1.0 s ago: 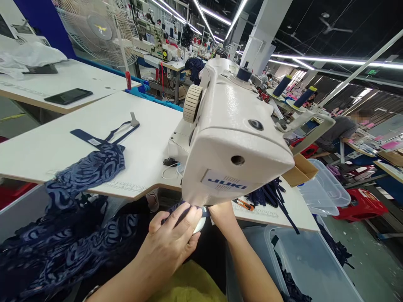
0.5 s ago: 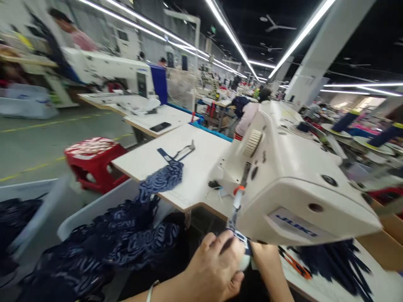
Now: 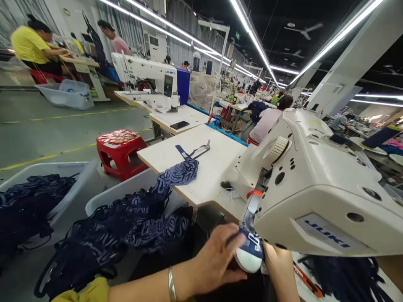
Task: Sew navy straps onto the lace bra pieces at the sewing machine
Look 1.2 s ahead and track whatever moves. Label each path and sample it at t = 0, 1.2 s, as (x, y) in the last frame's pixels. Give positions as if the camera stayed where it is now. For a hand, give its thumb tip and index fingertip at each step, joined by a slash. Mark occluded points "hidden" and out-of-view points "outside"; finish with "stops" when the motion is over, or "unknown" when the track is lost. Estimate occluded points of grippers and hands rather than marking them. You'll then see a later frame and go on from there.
navy lace bra piece: (250, 242) (171, 238)
left hand: (243, 280)/(244, 238) (152, 254)/(156, 241)
right hand: (261, 235)/(261, 241) (192, 249)/(182, 263)

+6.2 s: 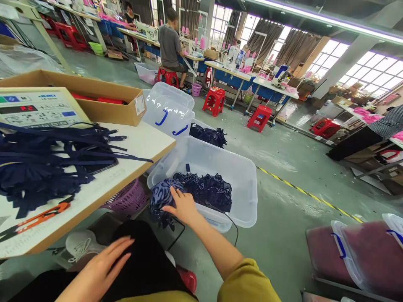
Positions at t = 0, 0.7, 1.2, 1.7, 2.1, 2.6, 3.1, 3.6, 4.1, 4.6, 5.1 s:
navy lace bra piece: (164, 200) (173, 194) (170, 194) (114, 229) (126, 274) outside outside hidden hidden hidden hidden
left hand: (125, 257)/(134, 242) (171, 205)/(173, 190) (163, 206)/(174, 186) (115, 236)/(141, 212) outside/(104, 294) outside outside unknown
right hand: (166, 204)/(173, 185) (192, 194)/(191, 174) (191, 181)/(192, 178) (159, 210)/(148, 197) (137, 284)/(138, 261) (81, 299)/(80, 301) outside unknown

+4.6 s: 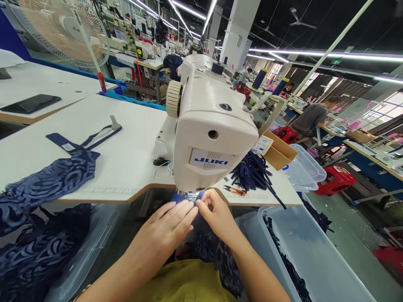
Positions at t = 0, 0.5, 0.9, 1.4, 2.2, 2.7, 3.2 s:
navy lace bra piece: (208, 243) (205, 238) (205, 235) (203, 232) (199, 235) (209, 234) (190, 233)
left hand: (186, 226)/(198, 211) (185, 223)/(195, 206) (185, 220)/(194, 202) (186, 220)/(193, 203) (185, 218)/(188, 202) (191, 220)/(191, 203) (130, 216)/(139, 197)
right hand: (198, 202)/(202, 204) (202, 200)/(197, 199) (202, 195)/(196, 200) (202, 195)/(197, 202) (201, 196)/(197, 196) (221, 215)/(220, 217) (195, 203)/(195, 215)

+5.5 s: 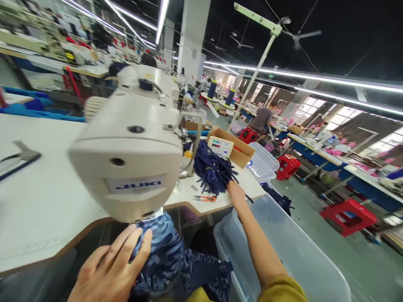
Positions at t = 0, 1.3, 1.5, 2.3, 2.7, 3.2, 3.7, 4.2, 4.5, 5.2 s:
navy lace bra piece: hidden (161, 264) (164, 263) (164, 262) (165, 261) (166, 258) (162, 258) (166, 256) (168, 256) (165, 261)
navy strap: (242, 192) (178, 213) (173, 213) (180, 210) (178, 209) (176, 211) (180, 210) hidden hidden hidden
right hand: (228, 187)/(229, 186) (161, 222)/(162, 219) (158, 221)/(165, 222) (161, 222)/(163, 223) (160, 222)/(162, 222) (159, 223)/(160, 225) (167, 216)/(163, 219) (159, 213)/(149, 221) (157, 209)/(145, 212) (156, 210)/(147, 207)

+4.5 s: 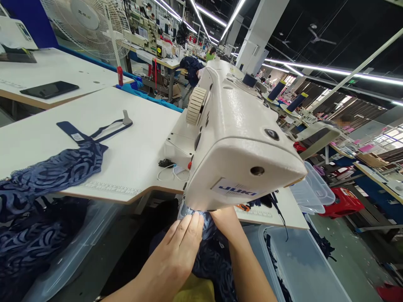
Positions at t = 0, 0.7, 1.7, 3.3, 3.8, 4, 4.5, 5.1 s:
navy lace bra piece: (209, 249) (205, 252) (206, 252) (186, 231) (170, 241) (149, 254) (203, 282) (194, 286)
navy strap: hidden hidden hidden hidden (232, 221) (237, 239) (205, 243) (201, 251)
right hand: (205, 198)/(194, 196) (203, 198)/(196, 192) (205, 199)/(196, 191) (202, 192)/(205, 198) (270, 218)/(263, 219) (312, 232)/(311, 236) (213, 248)/(207, 243) (207, 254)/(199, 248)

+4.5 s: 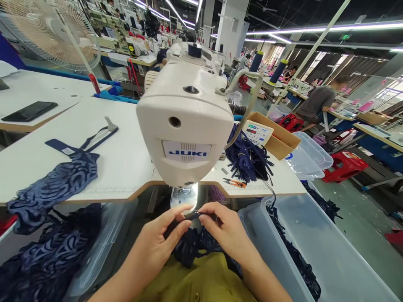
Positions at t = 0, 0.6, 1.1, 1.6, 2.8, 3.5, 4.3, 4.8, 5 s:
navy lace bra piece: (195, 245) (187, 249) (196, 247) (188, 242) (194, 234) (182, 236) (186, 227) (198, 225) (200, 224)
navy strap: (195, 216) (192, 222) (194, 226) (188, 223) (199, 209) (209, 222) (196, 193) (196, 192) hidden
left hand: (190, 223)/(192, 211) (184, 229)/(190, 230) (182, 239)/(187, 248) (182, 229)/(183, 229) (194, 225)/(195, 221) (182, 230)/(184, 229) (174, 226)/(187, 213) (183, 218)/(193, 204) (186, 212)/(191, 197)
right hand: (202, 219)/(197, 216) (196, 224)/(190, 221) (196, 219)/(194, 223) (193, 229)/(189, 221) (199, 228)/(189, 225) (193, 226)/(194, 233) (191, 201)/(191, 200) (198, 185)/(196, 185) (195, 180)/(190, 182)

